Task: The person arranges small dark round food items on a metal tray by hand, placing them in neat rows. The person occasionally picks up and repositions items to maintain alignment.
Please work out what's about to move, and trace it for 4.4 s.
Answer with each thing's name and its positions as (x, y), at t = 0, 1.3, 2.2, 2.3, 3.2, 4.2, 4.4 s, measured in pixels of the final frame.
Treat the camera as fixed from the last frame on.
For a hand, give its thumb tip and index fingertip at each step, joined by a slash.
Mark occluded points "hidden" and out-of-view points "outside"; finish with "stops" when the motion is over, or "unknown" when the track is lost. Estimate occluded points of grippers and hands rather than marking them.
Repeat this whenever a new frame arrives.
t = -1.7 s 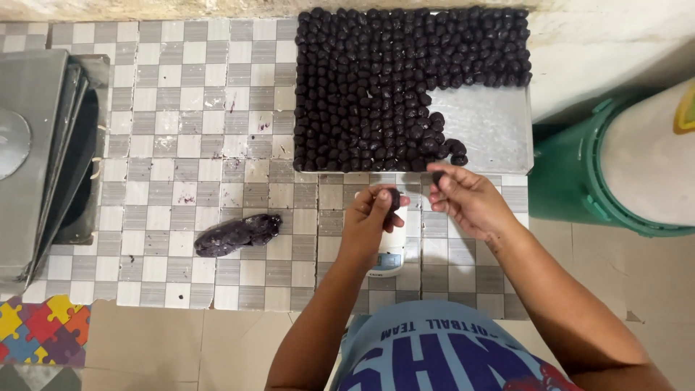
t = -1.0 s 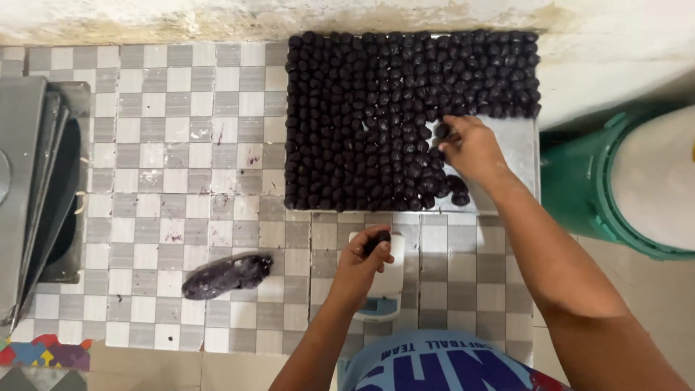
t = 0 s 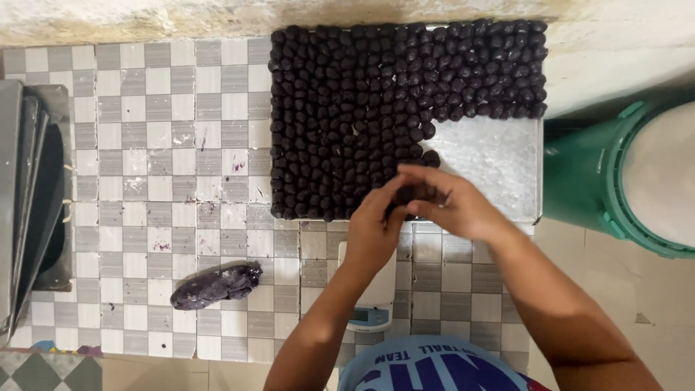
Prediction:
dark purple dough ball: (405, 195) (453, 138) hidden hidden hidden hidden hidden
dark purple dough ball: hidden hidden (434, 192) (425, 203) hidden (469, 130) (473, 132)
dark purple dough ball: hidden hidden hidden hidden (417, 267) (414, 239) (413, 237)
left hand: (404, 206)/(400, 175) (438, 168)/(428, 155) (414, 193)/(418, 176) (405, 198)/(416, 188) (420, 290)/(459, 263) (386, 245)/(400, 227) (386, 243)/(398, 224)
right hand: (413, 208)/(401, 171) (453, 149)/(456, 131) (440, 206)/(439, 185) (431, 221)/(433, 193) (366, 318)/(360, 282) (471, 147)/(474, 117) (471, 147)/(478, 118)

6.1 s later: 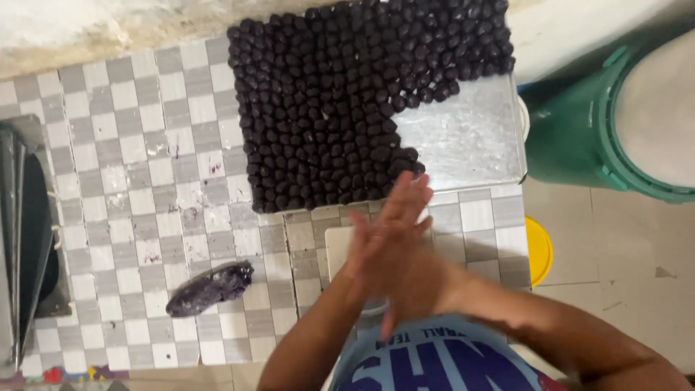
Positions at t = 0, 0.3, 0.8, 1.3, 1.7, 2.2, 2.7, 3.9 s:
left hand: (380, 212)/(439, 189) (327, 224)/(370, 202) (378, 171)/(367, 144) (388, 165)/(380, 153) (406, 145)/(406, 125) (381, 151)/(388, 143) (374, 148)/(370, 129) (398, 124)/(407, 94)
right hand: (357, 267)/(384, 229) (392, 181)/(397, 130) (435, 153)/(434, 142) (456, 109)/(459, 83) (453, 131)/(454, 113) (411, 162)/(411, 127) (470, 129)/(474, 115) (450, 143)/(454, 107)

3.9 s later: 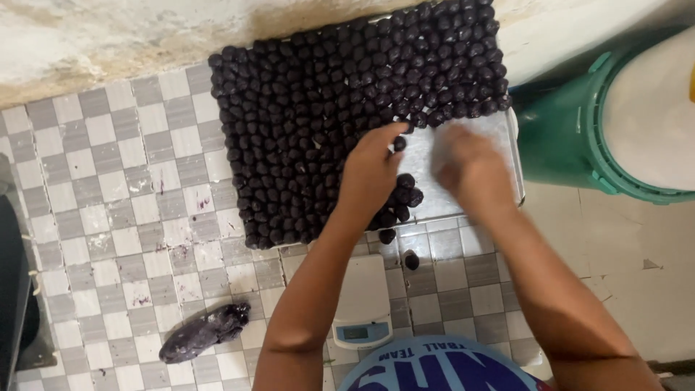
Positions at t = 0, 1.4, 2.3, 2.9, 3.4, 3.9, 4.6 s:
dark purple dough ball: (412, 261) (412, 261) (412, 261) (412, 261) (412, 261) (447, 224) (501, 167)
dark purple dough ball: (387, 236) (387, 236) (387, 236) (391, 235) (396, 234) (481, 141) hidden
dark purple dough ball: hidden hidden (401, 210) (403, 218) (457, 127) (467, 129) (467, 129)
left hand: (394, 153)/(402, 124) (409, 210)/(401, 188) (417, 152)/(415, 128) (397, 245)/(386, 240) (399, 241)/(391, 235) (420, 273)/(415, 246) (307, 307)/(300, 310)
right hand: (447, 168)/(450, 132) (431, 181)/(434, 162) (444, 173)/(449, 161) (405, 226)/(400, 213) (454, 137)/(459, 120) (471, 154)/(479, 129) (479, 174)/(484, 162)

